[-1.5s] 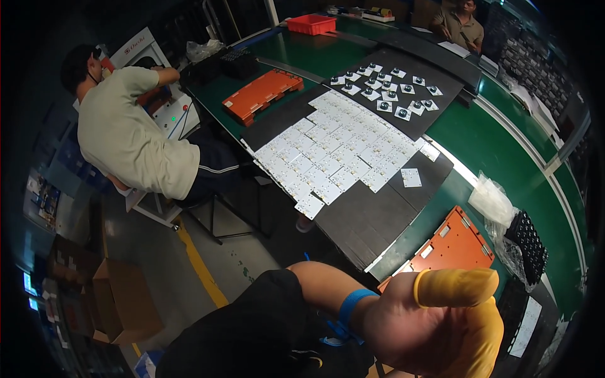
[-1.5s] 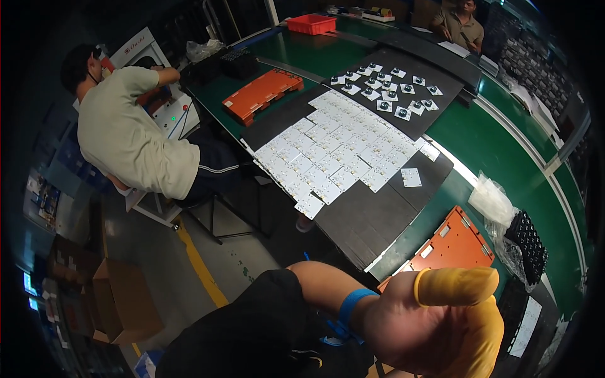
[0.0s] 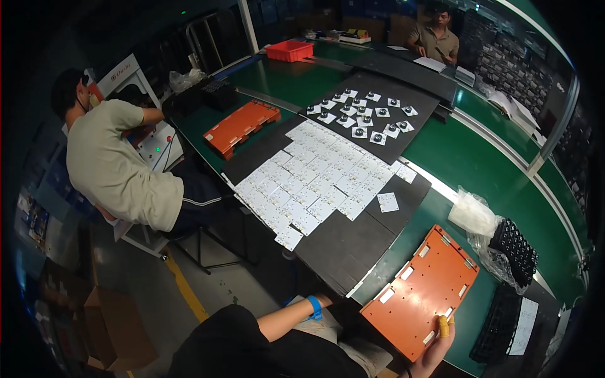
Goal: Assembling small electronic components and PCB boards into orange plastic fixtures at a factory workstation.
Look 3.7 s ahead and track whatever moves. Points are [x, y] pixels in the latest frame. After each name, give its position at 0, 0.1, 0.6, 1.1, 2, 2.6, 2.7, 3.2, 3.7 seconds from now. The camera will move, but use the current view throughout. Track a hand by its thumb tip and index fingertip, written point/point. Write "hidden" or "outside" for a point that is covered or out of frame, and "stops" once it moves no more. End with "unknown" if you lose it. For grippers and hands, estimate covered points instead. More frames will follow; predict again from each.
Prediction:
left hand: [342, 298]/[341, 298] [337, 299]/[335, 300] [323, 297]/[323, 302] stops

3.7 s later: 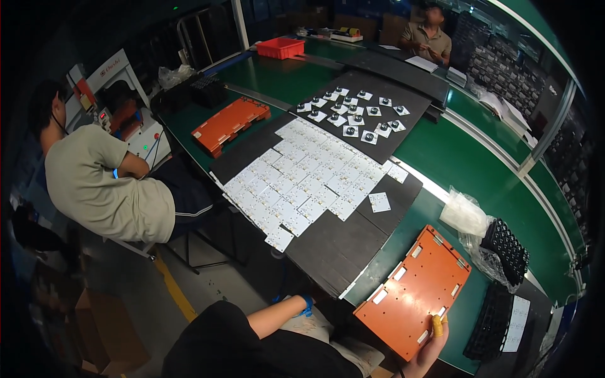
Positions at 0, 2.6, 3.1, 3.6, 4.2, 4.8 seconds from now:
orange hinged fixture: [415, 290] [418, 293] [424, 295] [415, 293] [410, 305] [389, 283]
orange hinged fixture: hidden hidden [157, 93] [157, 93] [243, 186] [265, 227]
left hand: [310, 295]/[310, 300] [311, 296]/[310, 303] [318, 298]/[314, 301] [303, 309]/[310, 301] [226, 211]/[224, 190] [220, 289]/[223, 253]
right hand: [437, 318]/[440, 303] [438, 318]/[440, 305] [441, 321]/[443, 309] [437, 316]/[439, 305] [435, 316]/[441, 304] [421, 296]/[425, 278]

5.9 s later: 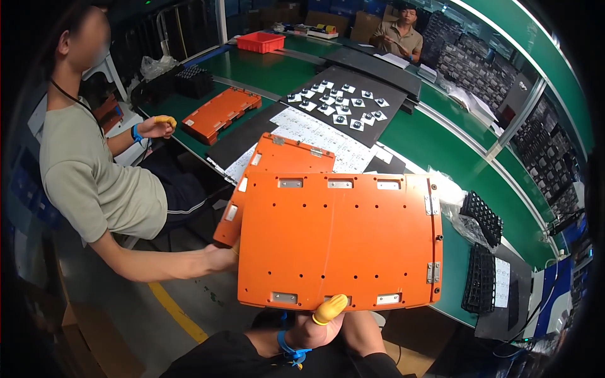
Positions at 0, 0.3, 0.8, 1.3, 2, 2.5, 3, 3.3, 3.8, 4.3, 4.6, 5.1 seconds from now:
orange hinged fixture: [274, 170] [218, 177] [218, 177] hidden hidden hidden hidden hidden hidden hidden hidden hidden
orange hinged fixture: [338, 240] [351, 237] [388, 258] [407, 284] [413, 259] [419, 250] [414, 244] [414, 245] [413, 244] [415, 244] [416, 243] [408, 246]
left hand: [316, 303]/[330, 283] [324, 300]/[344, 284] [384, 312]/[390, 298] [375, 337]/[383, 323] [374, 318]/[387, 320] [402, 315]/[406, 319] [396, 303]/[405, 309] [398, 313]/[396, 324] [383, 307]/[396, 292] [375, 287]/[378, 246] [378, 286]/[377, 246] [369, 283]/[374, 252]
right hand: [390, 339]/[382, 322] [391, 287]/[378, 267] [439, 296]/[436, 279] [450, 304]/[448, 287] [455, 244]/[446, 237] [436, 222]/[440, 218] [433, 220]/[436, 215] [434, 220]/[437, 215] [435, 219]/[439, 213] [441, 221]/[445, 211] [435, 227]/[446, 213] [398, 281]/[399, 256]

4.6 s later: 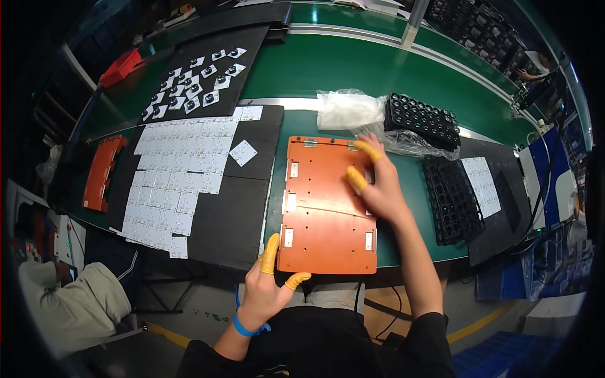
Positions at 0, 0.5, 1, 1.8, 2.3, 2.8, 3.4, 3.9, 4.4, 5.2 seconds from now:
orange hinged fixture: [329, 206] [329, 207] [328, 203] [328, 187] [330, 192] stops
white square PCB: [243, 153] [243, 153] [243, 153] [243, 153] [243, 153] [246, 162] [246, 166] [249, 165] [246, 169] [239, 167]
left hand: [307, 276]/[277, 236] [300, 272]/[280, 242] [304, 267]/[280, 242] [306, 275]/[283, 245] [244, 192]/[237, 166] [246, 171]/[241, 161] [248, 169]/[242, 151] [252, 174]/[246, 146] [250, 171]/[250, 155] [288, 167]/[277, 169]
right hand: [352, 169]/[358, 144] [329, 261]/[313, 232] [357, 220]/[346, 179] [371, 115]/[377, 95] [422, 123]/[425, 112] [405, 124]/[413, 111] [450, 126]/[460, 129] [455, 127]/[464, 132] [453, 129]/[462, 131] [387, 132]/[398, 139]

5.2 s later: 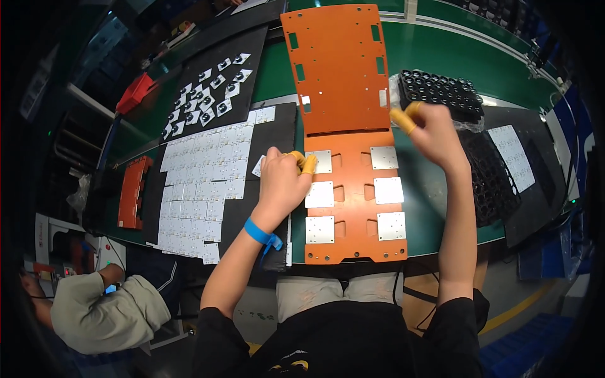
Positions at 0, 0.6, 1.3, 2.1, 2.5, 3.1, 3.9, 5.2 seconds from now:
square PCB with black lens: [320, 162] [319, 154] [314, 142] hidden hidden hidden [243, 93] [252, 108]
square PCB with black lens: [384, 158] [390, 147] [376, 143] [244, 92] [245, 94] [233, 99] stops
left hand: [313, 162]/[303, 166] [312, 149]/[304, 154] [308, 148]/[303, 132] [331, 154]/[335, 141] [337, 160]/[341, 145] [327, 149]/[321, 137] [319, 150]/[316, 140] [304, 145]/[307, 135]
right hand: [408, 113]/[422, 120] [392, 148]/[414, 157] [386, 139]/[387, 127] [255, 88]/[257, 86] [262, 97]/[263, 97] [289, 113]/[290, 109] [258, 100]/[257, 93] [259, 97]/[258, 96]

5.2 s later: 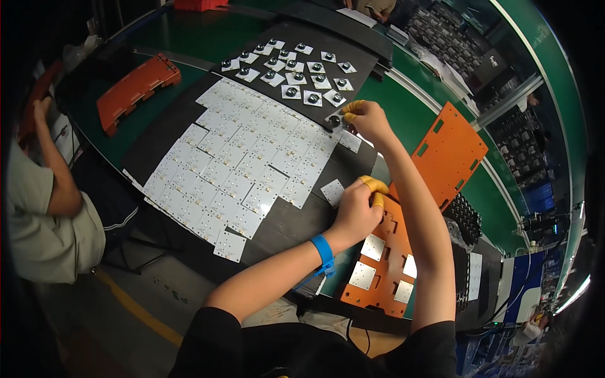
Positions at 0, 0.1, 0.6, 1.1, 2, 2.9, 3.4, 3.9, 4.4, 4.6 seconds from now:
square PCB with black lens: [335, 120] [333, 117] [326, 113] [327, 105] [313, 94] stops
square PCB with black lens: [372, 248] [372, 248] [372, 248] [372, 248] [369, 245] [469, 188] hidden hidden hidden hidden
left hand: [377, 196]/[384, 190] [379, 200]/[386, 195] [378, 207]/[384, 202] [374, 204]/[380, 201] [367, 191]/[376, 184] [367, 203]/[380, 195] [369, 210]/[383, 204] [371, 212]/[382, 203] [349, 265]/[338, 261] [347, 269]/[333, 268]
right hand: [347, 116]/[344, 113] [342, 113]/[340, 110] [332, 122]/[328, 114] [330, 119]/[332, 113] [368, 253]/[374, 246] [476, 188]/[473, 187] [444, 156]/[442, 154] [410, 258]/[409, 270] [408, 255]/[403, 266] [406, 256]/[403, 266]

